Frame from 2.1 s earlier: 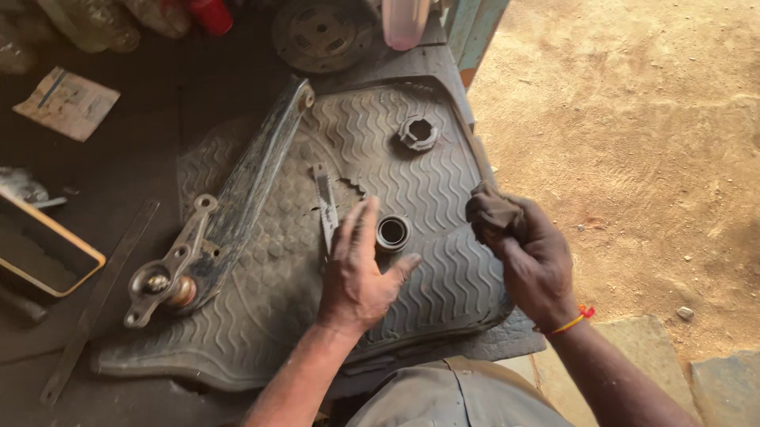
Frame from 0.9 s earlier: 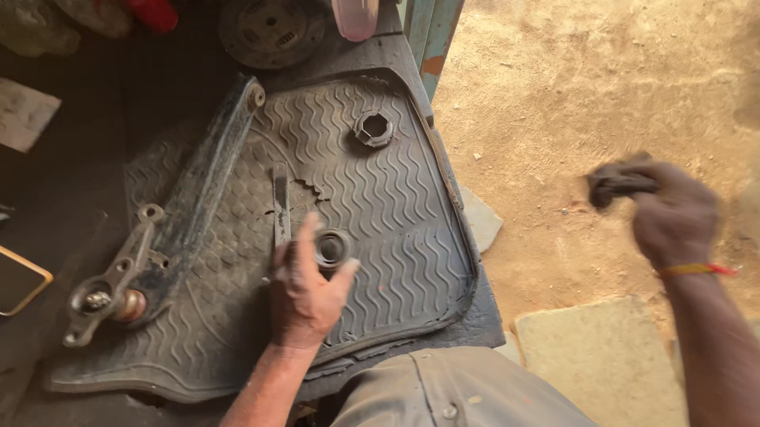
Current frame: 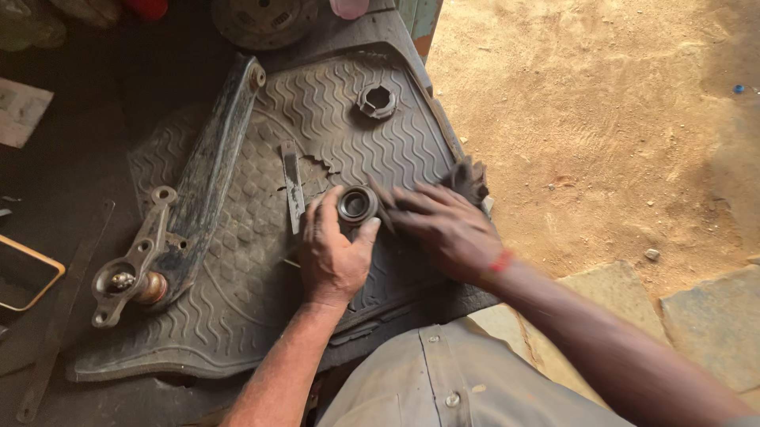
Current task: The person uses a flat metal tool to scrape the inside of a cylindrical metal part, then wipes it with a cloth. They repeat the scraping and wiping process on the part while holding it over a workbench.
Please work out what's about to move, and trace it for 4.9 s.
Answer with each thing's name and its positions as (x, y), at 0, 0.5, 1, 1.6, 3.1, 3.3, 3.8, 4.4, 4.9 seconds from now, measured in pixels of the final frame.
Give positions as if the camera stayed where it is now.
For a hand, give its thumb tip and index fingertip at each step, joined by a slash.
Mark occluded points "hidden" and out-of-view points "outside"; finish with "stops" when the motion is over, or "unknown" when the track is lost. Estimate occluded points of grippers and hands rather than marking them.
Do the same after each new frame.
cylindrical metal bearing: (356, 206) (346, 205) (336, 209) (396, 225) (353, 210) (356, 203) (346, 201) (353, 205) (365, 202)
brown cloth rag: (457, 190) (514, 212) (425, 253) (567, 228) (379, 194) (396, 202) (373, 178) (371, 191) (411, 221)
left hand: (376, 223)/(338, 187) (365, 215)/(343, 185) (348, 218)/(323, 189) (394, 239)/(367, 192) (380, 227)/(359, 198) (379, 222)/(364, 189) (378, 216)/(354, 178) (378, 224)/(345, 168) (387, 224)/(357, 181)
right hand: (422, 232)/(393, 215) (519, 211)/(499, 186) (438, 265)/(424, 262) (605, 210)/(587, 202) (379, 199)/(372, 185) (399, 221)/(390, 207) (367, 216)/(359, 189) (375, 220)/(366, 187) (428, 257)/(409, 222)

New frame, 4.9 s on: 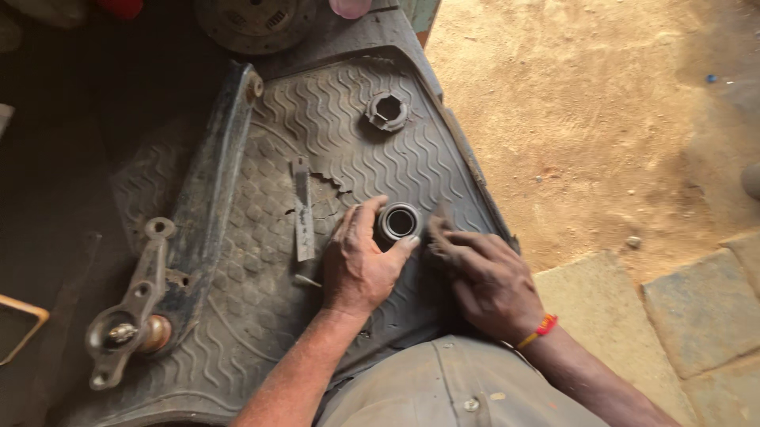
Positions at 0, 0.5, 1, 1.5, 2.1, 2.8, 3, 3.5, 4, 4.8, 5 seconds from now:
cylindrical metal bearing: (399, 223) (411, 223) (415, 208) (409, 212) (406, 204) stops
brown cloth rag: (445, 241) (459, 235) (466, 233) (428, 174) (445, 223) (218, 202) (238, 227) stops
flat metal scraper blade: (303, 209) (303, 209) (303, 209) (303, 209) (303, 209) (303, 209) (303, 209) (312, 202) (361, 233) (460, 253) (458, 254)
left hand: (414, 241)/(382, 195) (412, 244)/(421, 197) (433, 219)/(398, 193) (415, 236)/(404, 188) (422, 231)/(392, 176) (284, 249)/(267, 209) (308, 256)/(288, 225) (311, 238)/(293, 221) (340, 254)/(334, 253) (407, 293)/(402, 256) (408, 285)/(406, 247)
right hand: (460, 277)/(440, 241) (469, 265)/(452, 236) (475, 264)/(460, 237) (433, 195)/(414, 177) (446, 267)/(430, 250) (432, 236)/(426, 219) (415, 263)/(407, 246) (410, 273)/(403, 259) (405, 278)/(398, 254) (433, 252)/(425, 243) (431, 252)/(422, 244)

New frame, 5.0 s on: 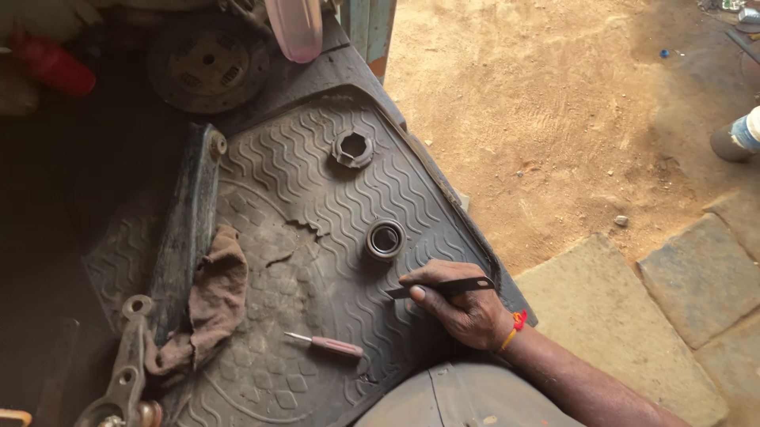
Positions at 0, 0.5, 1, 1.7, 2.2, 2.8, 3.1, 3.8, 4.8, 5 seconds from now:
cylindrical metal bearing: (385, 241) (385, 241) (385, 241) (385, 241) (387, 245) (382, 250) stops
flat metal scraper blade: (441, 287) (443, 290) (445, 288) (442, 291) (477, 257) (470, 272) (481, 238) (444, 217) (456, 228) (455, 234)
left hand: (389, 350)/(380, 310) (383, 342)/(377, 299) (383, 331)/(378, 286) (369, 268)/(363, 234) (394, 270)/(383, 223) (401, 263)/(377, 230) (400, 268)/(379, 237) (399, 269)/(382, 234) (406, 264)/(376, 236) (407, 267)/(377, 234)
right hand: (415, 290)/(404, 282) (416, 293)/(408, 286) (419, 292)/(409, 285) (416, 297)/(406, 289) (457, 257)/(447, 242) (450, 277)/(442, 269) (459, 247)/(451, 234) (420, 225)/(414, 214) (431, 234)/(427, 228) (430, 240)/(425, 235)

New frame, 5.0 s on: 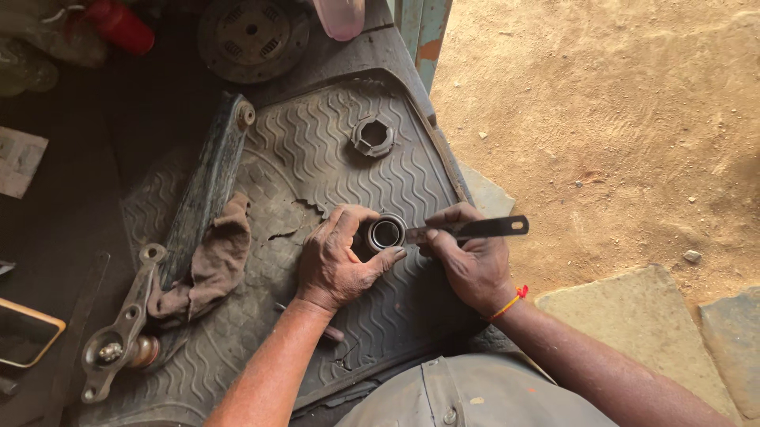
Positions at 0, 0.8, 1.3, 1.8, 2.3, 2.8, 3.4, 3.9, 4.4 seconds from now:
flat metal scraper blade: (467, 230) (468, 225) (468, 228) (469, 231) (474, 231) (471, 233) (464, 235) (442, 257) (441, 274)
left hand: (400, 250)/(377, 213) (392, 256)/(379, 204) (394, 249)/(377, 202) (403, 253)/(372, 210) (396, 245)/(364, 199) (402, 254)/(375, 208) stops
right hand: (432, 230)/(430, 225) (433, 226)/(432, 216) (432, 229)/(432, 221) (431, 235)/(431, 227) (440, 231)/(436, 216) (435, 235)/(430, 223) (431, 235)/(428, 222) (409, 251)/(406, 239) (406, 258)/(407, 247)

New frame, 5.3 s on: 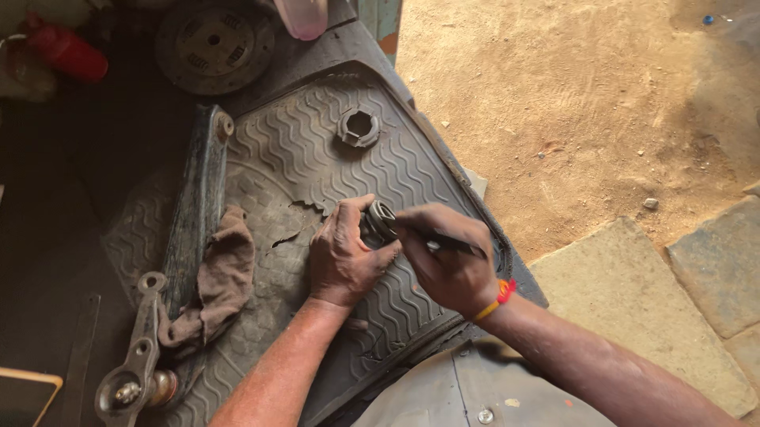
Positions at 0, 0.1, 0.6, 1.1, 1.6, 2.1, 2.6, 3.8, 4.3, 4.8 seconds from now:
flat metal scraper blade: (439, 237) (452, 251) (438, 249) (436, 251) (427, 229) (450, 259) (433, 262) (460, 257) (419, 249) (453, 259)
right hand: (404, 231)/(400, 219) (414, 241)/(410, 228) (407, 235)/(400, 222) (405, 238)/(395, 224) (397, 224)/(389, 209) (412, 247)/(407, 231) (405, 249)/(392, 231) (423, 246)/(418, 236) (390, 248)/(376, 232) (418, 250)/(409, 241)

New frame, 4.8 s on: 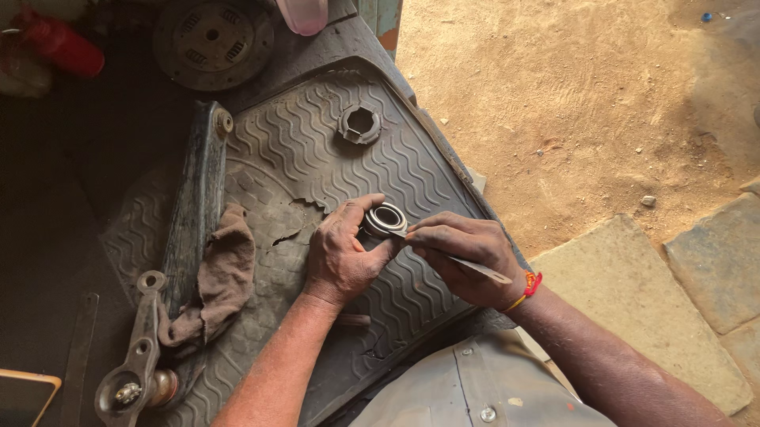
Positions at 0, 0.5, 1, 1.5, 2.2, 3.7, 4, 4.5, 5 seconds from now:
cylindrical metal bearing: (384, 222) (383, 221) (385, 221) (384, 222) (385, 223) (393, 223) (398, 236) (418, 235) (392, 240)
flat metal scraper blade: (455, 259) (452, 257) (451, 263) (464, 253) (440, 270) (478, 210) (478, 218) (476, 216) (475, 223)
left hand: (401, 238)/(379, 197) (404, 239)/(372, 189) (405, 237)/(377, 201) (405, 241)/(379, 198) (403, 240)/(376, 202) (412, 253)/(393, 195) (409, 249)/(393, 190) (441, 255)/(411, 212) (419, 254)/(380, 222)
right hand: (420, 249)/(411, 239) (418, 252)/(412, 240) (415, 252)/(403, 239) (436, 246)/(425, 236) (406, 262)/(396, 246) (447, 214)/(448, 204) (450, 223)/(450, 211) (454, 230)/(451, 223) (454, 237)/(451, 231)

